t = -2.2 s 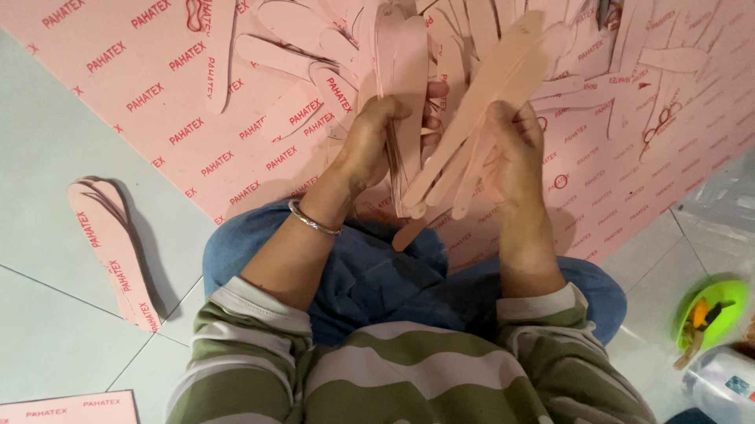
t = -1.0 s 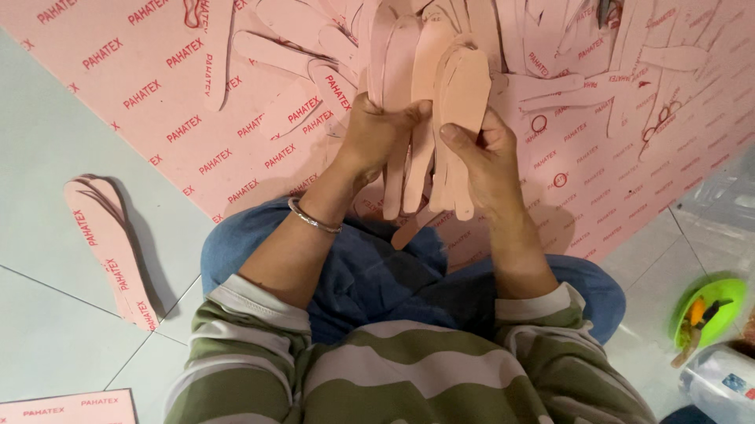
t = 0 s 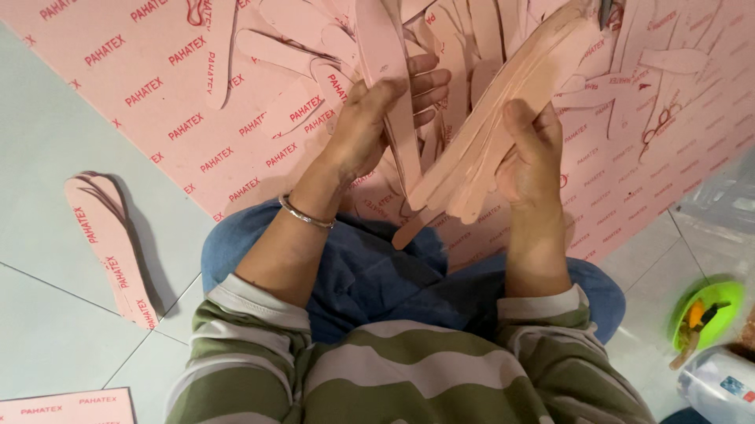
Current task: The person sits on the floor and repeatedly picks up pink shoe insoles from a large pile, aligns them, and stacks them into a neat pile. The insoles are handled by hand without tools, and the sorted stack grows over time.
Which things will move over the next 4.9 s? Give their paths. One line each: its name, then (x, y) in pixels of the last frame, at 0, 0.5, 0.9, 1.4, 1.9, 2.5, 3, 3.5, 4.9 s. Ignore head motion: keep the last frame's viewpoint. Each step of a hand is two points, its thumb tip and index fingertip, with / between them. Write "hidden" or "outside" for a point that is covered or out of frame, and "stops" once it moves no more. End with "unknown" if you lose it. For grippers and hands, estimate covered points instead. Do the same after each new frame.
thick bunch of pink insoles: (507, 112) (449, 134) (495, 120) (454, 126) (506, 113) (478, 117) (474, 122) (517, 117) (428, 240)
bunch of pink insoles: (392, 88) (390, 90) (396, 85) (395, 86) (388, 100) (383, 115) stops
left hand: (403, 79)/(430, 61) (428, 98)/(430, 93) (399, 69)/(431, 71) (430, 98)/(430, 88) (384, 65)/(399, 79) (455, 126)/(446, 79) (462, 175)/(452, 87) (462, 165)/(462, 119) (272, 252)/(252, 236)
right hand: (511, 106)/(506, 83) (442, 141)/(442, 116) (510, 110)/(501, 89) (449, 136)/(450, 105) (515, 105)/(493, 84) (483, 118)/(481, 83) (476, 111)/(488, 78) (482, 109)/(528, 69) (401, 246)/(397, 229)

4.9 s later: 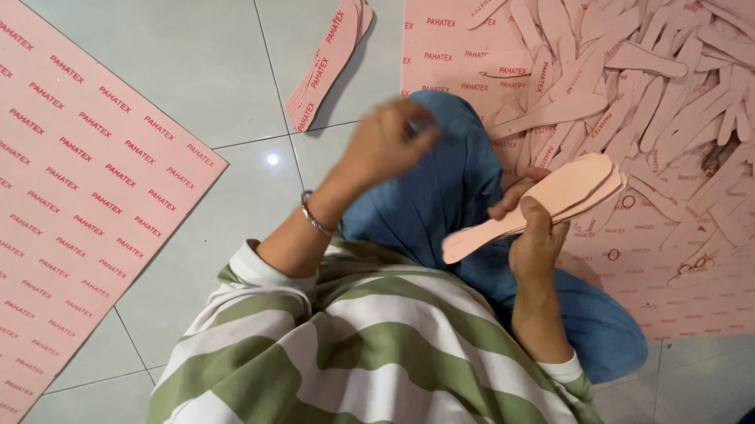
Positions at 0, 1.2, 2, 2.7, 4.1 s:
stack of pink insoles: (327, 61) (365, 59) (460, 204) (415, 164) (477, 248)
thick bunch of pink insoles: (540, 206) (526, 210) (481, 219) (412, 163) (467, 247)
left hand: (426, 141)/(418, 122) (384, 81)/(373, 70) (458, 218)/(470, 210) (408, 154)/(394, 105) (456, 274)/(480, 245)
right hand: (519, 197)/(516, 189) (515, 221)/(508, 182) (458, 221)/(458, 204) (409, 191)/(437, 175) (482, 254)/(519, 215)

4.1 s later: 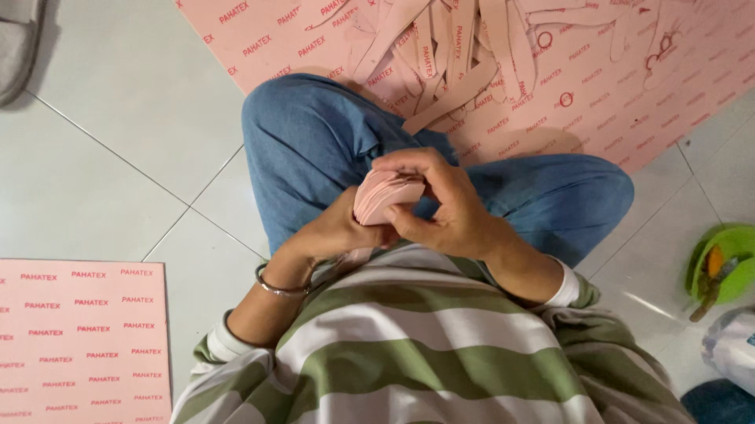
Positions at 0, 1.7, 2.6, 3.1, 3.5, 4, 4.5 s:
stack of pink insoles: (382, 206) (148, 136) stops
small bunch of pink insoles: hidden hidden hidden hidden (414, 9) outside outside
left hand: (397, 233)/(407, 190) (194, 55)/outside (374, 134)/(348, 44) (393, 120)/(367, 23) (426, 32)/outside outside outside
right hand: (392, 207)/(392, 153) (367, 151)/(363, 105) unknown

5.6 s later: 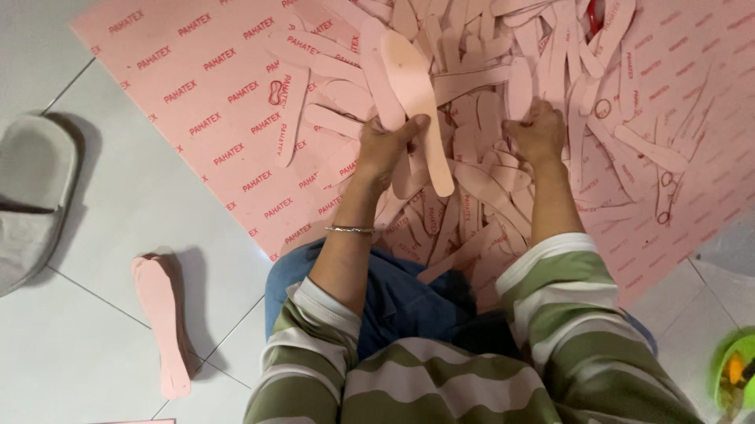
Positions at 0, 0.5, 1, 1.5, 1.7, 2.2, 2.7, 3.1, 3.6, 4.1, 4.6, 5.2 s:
small bunch of pink insoles: (403, 106) (416, 120) (420, 122) (416, 121) (413, 121) (408, 122) (401, 115) (402, 116) (389, 109) (397, 110) (402, 124) (441, 149)
few pink insoles: (520, 92) (570, 162) (469, 173) (469, 169) (467, 167) (454, 172) (473, 156) (524, 133) (444, 133) (480, 119) (488, 132) (444, 155)
left hand: (424, 117)/(420, 120) (427, 136)/(433, 133) (436, 150)/(437, 139) (436, 150)/(436, 139) (434, 148)/(433, 133) (431, 146)/(430, 133) (425, 138)/(424, 125) (428, 141)/(429, 129) (416, 126)/(415, 124) (411, 124)/(420, 126) (425, 141)/(436, 130) (457, 168)/(455, 151)
right hand: (503, 119)/(532, 100) (552, 167)/(556, 155) (465, 183)/(465, 164) (463, 179)/(462, 162) (465, 178)/(461, 164) (457, 182)/(449, 171) (490, 160)/(478, 153) (536, 147)/(543, 141) (483, 156)/(520, 134) (483, 154)/(477, 145) (474, 166)/(468, 153) (430, 197)/(433, 170)

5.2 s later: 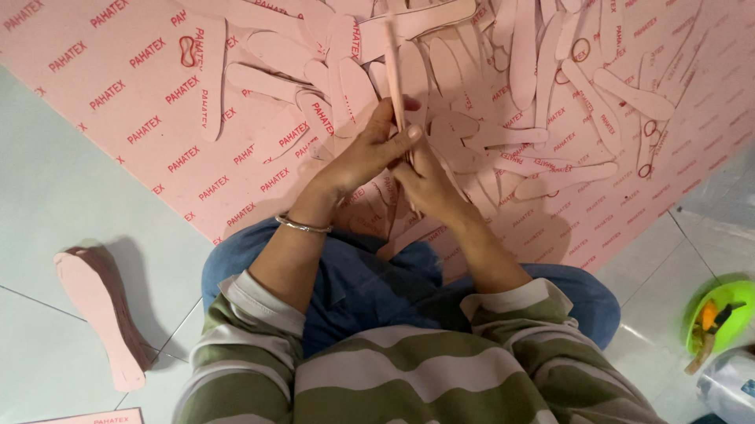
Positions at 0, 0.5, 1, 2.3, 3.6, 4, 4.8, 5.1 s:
small bunch of pink insoles: (399, 108) (281, 85) (281, 90) (286, 94) (275, 94) (276, 94) (326, 85) (318, 78)
few printed pink insoles: hidden hidden hidden hidden (433, 88) (429, 87) (415, 105) (425, 98)
left hand: (415, 130)/(415, 110) (284, 65)/(284, 56) (282, 63)/(279, 41) (291, 64)/(284, 41) (273, 59)/(267, 40) (275, 60)/(270, 42) (370, 81)/(356, 66) (361, 74)/(343, 69)
right hand: (392, 164)/(393, 132) (403, 182)/(407, 103) (501, 116)/(523, 58) (435, 132)/(460, 77) (469, 121)/(508, 84) (429, 146)/(447, 116) (429, 144)/(429, 125) (434, 129)/(438, 111)

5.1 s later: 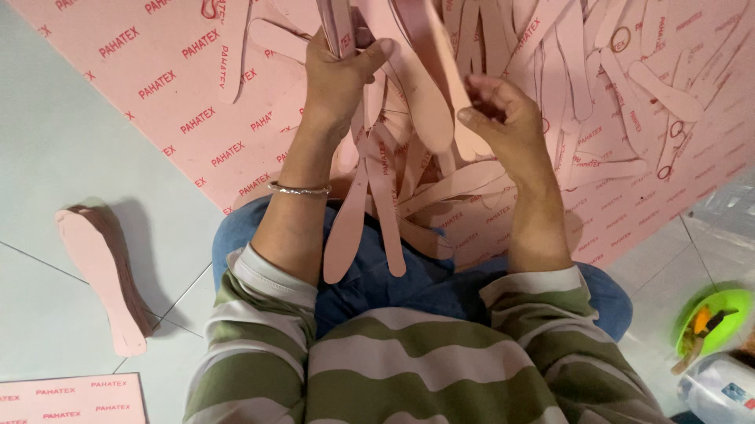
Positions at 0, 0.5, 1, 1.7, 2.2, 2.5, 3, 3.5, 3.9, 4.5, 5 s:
small bunch of pink insoles: (344, 45) (377, 85) (403, 110) (397, 109) (414, 91) (424, 82) (409, 85) (434, 125) (437, 96) (410, 89) (416, 74)
few printed pink insoles: (454, 77) (466, 58) (454, 119) (430, 133) (486, 93) (506, 70) (485, 79) (491, 86) (497, 80) (481, 82) (501, 61)
left hand: (390, 44)/(371, 37) (375, 20)/(422, 44) (428, 85)/(438, 101) (424, 99)/(432, 105) (433, 82)/(448, 89) (436, 83)/(445, 80) (430, 78)/(444, 83) (447, 165)/(449, 156) (439, 94)/(449, 103) (400, 44)/(442, 81) (431, 74)/(423, 75)
right hand: (460, 111)/(466, 91) (488, 105)/(484, 82) (469, 113)/(448, 90) (434, 146)/(422, 126) (461, 105)/(468, 98) (485, 85)/(493, 63) (474, 95)/(474, 84) (447, 112)/(457, 88) (489, 86)/(473, 72) (489, 92)/(490, 69) (507, 84)/(505, 69)

